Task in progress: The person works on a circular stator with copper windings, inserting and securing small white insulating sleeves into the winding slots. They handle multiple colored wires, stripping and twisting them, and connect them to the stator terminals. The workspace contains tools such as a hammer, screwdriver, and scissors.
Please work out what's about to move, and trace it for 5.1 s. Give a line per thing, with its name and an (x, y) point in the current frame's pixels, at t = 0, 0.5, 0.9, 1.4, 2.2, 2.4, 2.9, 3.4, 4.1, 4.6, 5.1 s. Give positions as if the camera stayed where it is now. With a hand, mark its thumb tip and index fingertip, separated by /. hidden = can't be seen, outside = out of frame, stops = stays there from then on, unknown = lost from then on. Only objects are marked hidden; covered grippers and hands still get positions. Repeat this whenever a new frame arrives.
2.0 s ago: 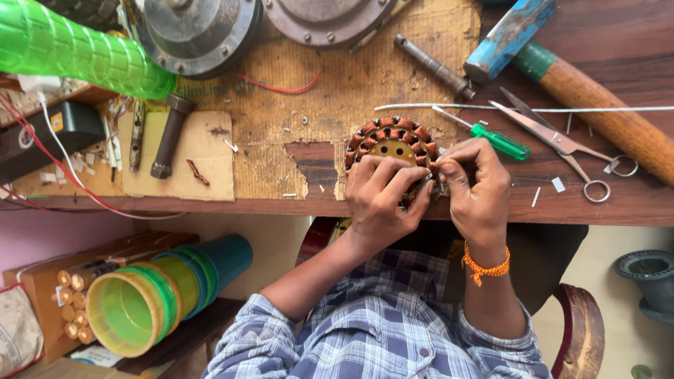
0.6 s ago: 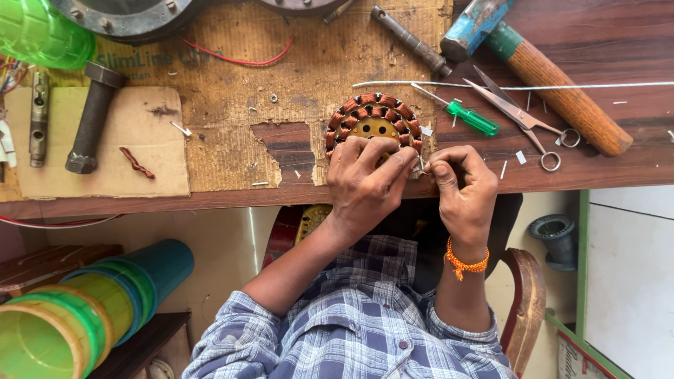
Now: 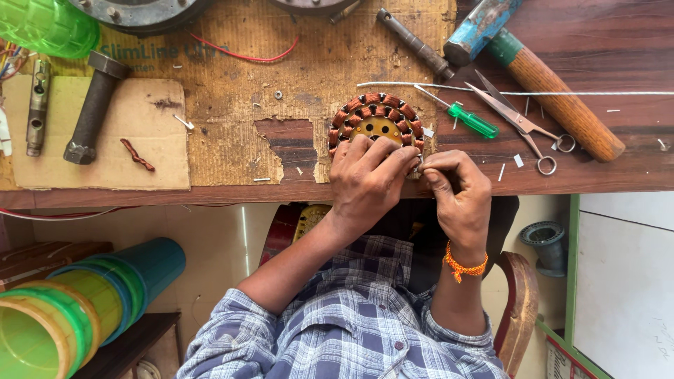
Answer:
right hand: (427, 169)/(429, 169) (458, 175)/(473, 163) (429, 166)/(441, 165) (435, 177)/(445, 175) (440, 170)/(447, 166) (440, 161)/(445, 159) (443, 159)/(448, 159) (441, 162)/(447, 162) (433, 172)/(439, 169) (447, 157)/(447, 150) (419, 162)/(429, 157)

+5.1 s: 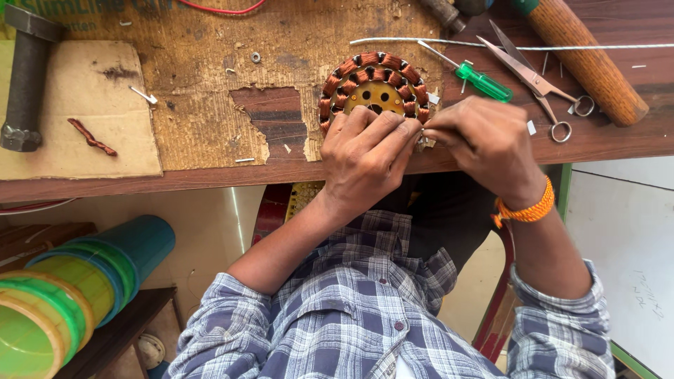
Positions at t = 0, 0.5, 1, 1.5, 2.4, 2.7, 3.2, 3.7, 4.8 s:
left hand: (415, 133)/(414, 120) (409, 140)/(416, 121) (407, 140)/(416, 123) (406, 143)/(415, 124) (406, 144)/(416, 124) (405, 144)/(416, 128) (406, 142)/(415, 125) (409, 140)/(417, 125) (411, 138)/(416, 125)
right hand: (423, 129)/(435, 123) (444, 123)/(447, 108) (432, 140)/(428, 145) (441, 146)/(431, 133) (431, 144)/(420, 137) (432, 143)/(431, 149) (433, 142)/(420, 130) (423, 158)/(432, 135) (457, 134)/(453, 122)

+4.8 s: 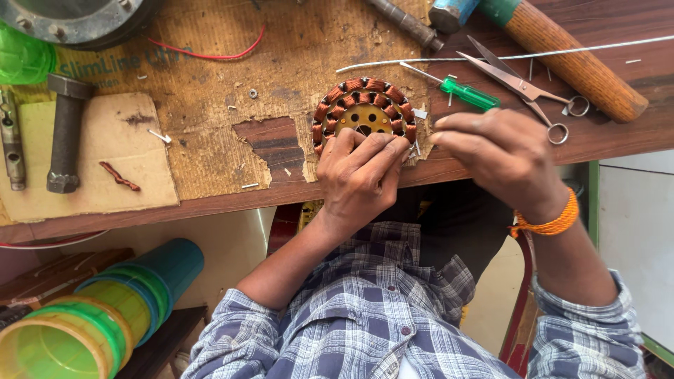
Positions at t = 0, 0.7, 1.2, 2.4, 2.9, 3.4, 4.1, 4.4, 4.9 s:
round copper-wound stator: (364, 125) (364, 125) (362, 121) (364, 116) (361, 107) (361, 122) (361, 116) (360, 112) (362, 117)
metal scissors: (528, 92) (528, 92) (528, 92) (528, 92) (528, 92) (528, 92) (531, 86) (530, 88) (481, 179)
left hand: (403, 151)/(405, 139) (402, 152)/(404, 140) (398, 150)/(402, 139) (382, 143)/(354, 71) (393, 152)/(365, 42) (335, 176)/(398, 86) (332, 168)/(331, 153) (371, 151)/(359, 141) (341, 173)/(335, 169)
right hand: (446, 144)/(439, 134) (417, 147)/(416, 153) (436, 151)/(417, 133) (561, 170)/(545, 173) (539, 204)/(532, 196) (539, 215)/(533, 210) (567, 108)/(570, 92) (540, 108)/(552, 74) (563, 238)/(578, 233)

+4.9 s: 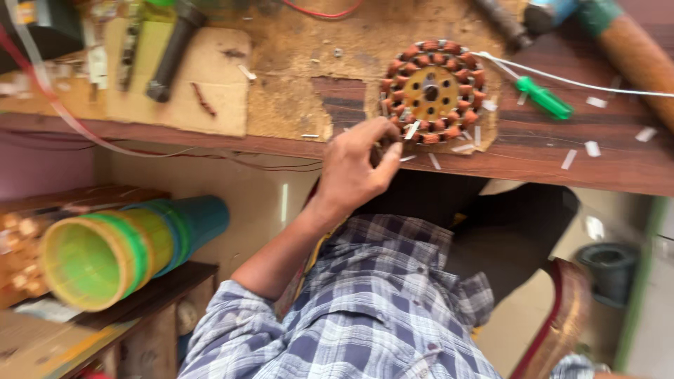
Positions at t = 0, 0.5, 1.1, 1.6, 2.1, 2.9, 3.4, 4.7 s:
metal scissors: (530, 195) (481, 250) (444, 188) (414, 179) (490, 207) (520, 243) outside (611, 121)
left hand: (397, 146)/(393, 140) (385, 155)/(381, 156) (396, 175)/(397, 175) (394, 178)/(395, 178) (380, 152)/(390, 155) (419, 114)/(424, 104) (373, 156)/(425, 45) (398, 154)/(436, 92)
right hand: (606, 271)/(623, 270) (475, 234)/(477, 235) (435, 183)/(445, 179) (430, 184)/(427, 171) (482, 203)/(490, 198) (514, 243)/(521, 235) outside/(672, 125) (433, 122)/(443, 109)

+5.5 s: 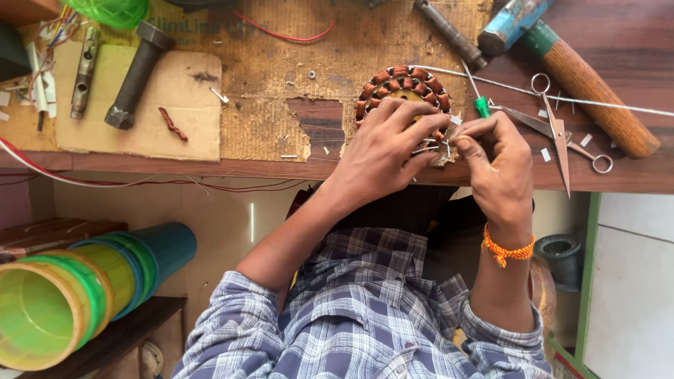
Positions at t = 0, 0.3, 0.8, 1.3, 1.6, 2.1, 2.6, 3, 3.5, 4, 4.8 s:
left hand: (436, 158)/(448, 114) (444, 157)/(450, 99) (445, 151)/(432, 81) (440, 151)/(448, 72) (439, 145)/(445, 72) (442, 146)/(434, 69) (443, 146)/(433, 67) (443, 146)/(432, 69) (440, 145)/(433, 65) stops
right hand: (458, 136)/(464, 134) (462, 130)/(471, 131) (550, 132)/(544, 136) (476, 137)/(472, 137) (476, 124)/(477, 136) (511, 133)/(489, 123) (501, 145)/(524, 113) (481, 147)/(486, 137) (452, 136)/(462, 131) (482, 136)/(485, 127) (466, 137)/(475, 126)

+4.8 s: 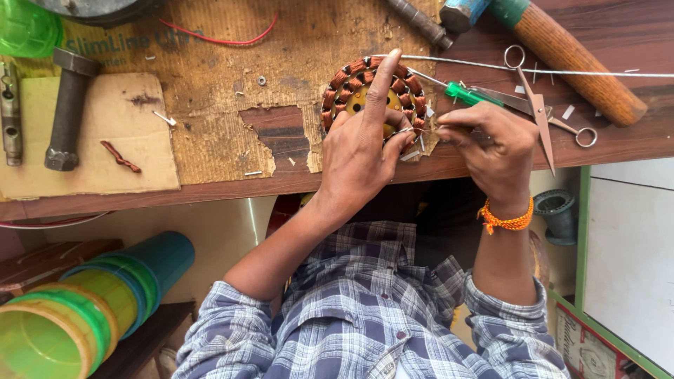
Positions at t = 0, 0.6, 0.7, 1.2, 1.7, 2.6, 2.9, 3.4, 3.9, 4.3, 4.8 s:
left hand: (410, 138)/(384, 57) (413, 139)/(387, 61) (412, 140)/(388, 61) (417, 137)/(387, 60) (414, 136)/(387, 62) (414, 137)/(395, 65) (414, 138)/(398, 70) (411, 135)/(398, 68) (419, 136)/(414, 123) (413, 135)/(410, 122) (415, 136)/(417, 125)
right hand: (436, 128)/(444, 116) (423, 127)/(436, 123) (430, 126)/(440, 120) (427, 151)/(435, 144) (423, 134)/(437, 116) (425, 130)/(442, 129) (428, 133)/(444, 130) (435, 125)/(448, 124) (440, 117)/(454, 117) (436, 121)/(452, 119) (431, 127)/(437, 127)

